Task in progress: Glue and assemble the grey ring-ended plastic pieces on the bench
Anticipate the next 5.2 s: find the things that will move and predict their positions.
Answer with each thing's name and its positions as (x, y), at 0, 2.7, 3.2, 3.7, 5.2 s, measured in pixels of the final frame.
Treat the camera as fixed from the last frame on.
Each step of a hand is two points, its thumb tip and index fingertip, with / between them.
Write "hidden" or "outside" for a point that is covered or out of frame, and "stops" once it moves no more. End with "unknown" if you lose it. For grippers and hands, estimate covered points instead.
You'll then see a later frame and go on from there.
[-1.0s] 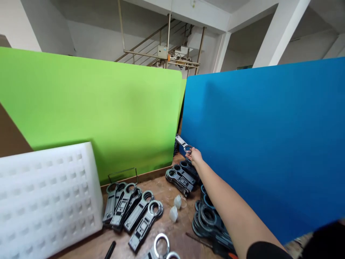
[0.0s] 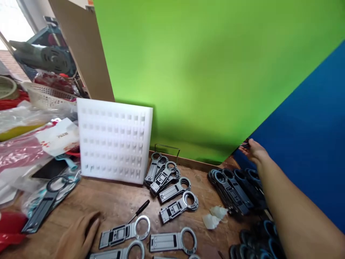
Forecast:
grey ring-ended plastic piece: (174, 241) (174, 241) (174, 241) (174, 241) (181, 244)
grey ring-ended plastic piece: outside outside outside outside (182, 242)
grey ring-ended plastic piece: outside outside outside outside (181, 236)
left hand: (98, 220)/(101, 213) (99, 222)/(102, 215) (96, 251)/(105, 232) outside (172, 255)/(182, 232)

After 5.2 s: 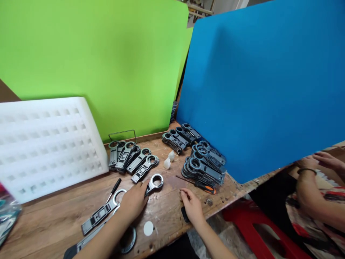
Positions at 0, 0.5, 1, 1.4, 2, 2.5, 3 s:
grey ring-ended plastic piece: (93, 235) (93, 235) (93, 235) (93, 235) (107, 223) (131, 169) (141, 153)
grey ring-ended plastic piece: (122, 243) (122, 243) (122, 243) (114, 247) (112, 223) (133, 167) (141, 151)
grey ring-ended plastic piece: (151, 188) (141, 156) hidden hidden hidden hidden hidden
grey ring-ended plastic piece: (151, 186) (141, 155) hidden hidden hidden hidden hidden
grey ring-ended plastic piece: (151, 185) (141, 153) (138, 156) (137, 158) (137, 158) hidden hidden
left hand: (145, 196)/(149, 181) (139, 162)/(138, 149) (132, 164)/(131, 155) outside/(108, 242) (102, 237)/(109, 215) (127, 179)/(128, 165) (139, 158)/(139, 149)

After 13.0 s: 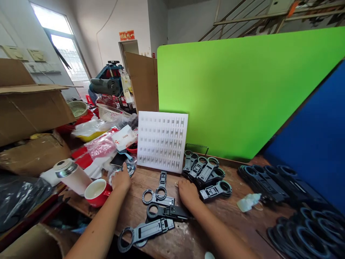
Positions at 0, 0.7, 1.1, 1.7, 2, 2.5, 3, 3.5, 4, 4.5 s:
small black screwdriver: (177, 185) (188, 196) (187, 206) (189, 219) (187, 218) (184, 214) (185, 214) (199, 228) (198, 235) (198, 232)
dark grey ring-ended plastic piece: (129, 165) (129, 166) (153, 205) (165, 211) (165, 211) (168, 213) (170, 214) (170, 212) (172, 240) (177, 243)
left hand: (127, 174)/(123, 164) (135, 168)/(125, 160) (156, 188)/(157, 187) (174, 209)/(171, 201) (173, 210)/(173, 201) (173, 212)/(176, 209) (176, 215)/(177, 208) (177, 214)/(177, 208) (181, 214)/(185, 224) (185, 216)/(187, 220)
right hand: (181, 185)/(179, 186) (189, 196)/(184, 195) (186, 211)/(182, 200) (189, 231)/(181, 213) (188, 229)/(179, 212) (188, 234)/(180, 212) (188, 234)/(179, 215) (191, 220)/(184, 216) (190, 213)/(180, 203) (194, 215)/(192, 199)

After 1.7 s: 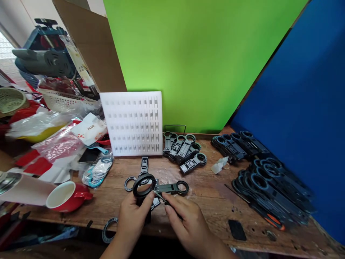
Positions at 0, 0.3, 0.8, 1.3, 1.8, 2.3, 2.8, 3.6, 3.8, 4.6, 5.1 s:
small black screwdriver: (164, 200) (162, 200) (159, 197) (160, 197) (173, 206) (170, 212) (169, 208) (168, 204) (167, 203) (167, 203) (180, 215)
dark grey ring-ended plastic piece: (144, 196) (145, 196) (147, 198) (150, 197) (150, 195) (153, 220) (158, 222) (157, 205) (157, 205) (156, 202) (161, 223)
left hand: (153, 192)/(151, 185) (151, 194)/(152, 185) (152, 196)/(155, 191) (155, 197)/(157, 190) (158, 195)/(157, 189) (161, 194)/(165, 202) (164, 195)/(167, 198) (165, 208)/(165, 202) (166, 208)/(165, 204) (164, 206)/(163, 200) (170, 203)/(171, 210)
right hand: (168, 208)/(158, 195) (167, 207)/(157, 194) (167, 211)/(158, 194) (168, 210)/(159, 195) (170, 198)/(164, 196) (168, 192)/(159, 185) (173, 191)/(172, 177) (178, 215)/(166, 203) (176, 217)/(166, 202) (169, 200)/(163, 205) (175, 198)/(166, 185)

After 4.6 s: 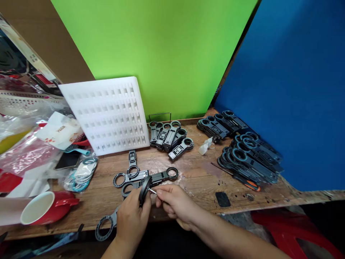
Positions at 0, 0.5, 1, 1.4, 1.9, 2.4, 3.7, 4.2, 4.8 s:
small black screwdriver: (155, 192) (168, 200) (171, 199) (196, 181) (215, 166) stops
dark grey ring-ended plastic piece: (144, 194) (150, 213) (155, 215) (156, 207) (166, 205) (166, 197) (160, 208) (152, 199) (163, 203)
left hand: (151, 196)/(150, 190) (154, 193)/(158, 198) (161, 192)/(162, 204) (160, 192)/(162, 192) (161, 187)/(165, 184) (164, 195)/(169, 190) (164, 202)/(169, 193) (151, 189)/(157, 191) (161, 196)/(169, 194)
right hand: (154, 190)/(149, 196) (159, 186)/(151, 176) (164, 188)/(155, 181) (200, 191)/(191, 181) (180, 201)/(174, 197) (169, 217)/(166, 193) (168, 210)/(164, 206) (168, 220)/(170, 223) (165, 202)/(165, 208)

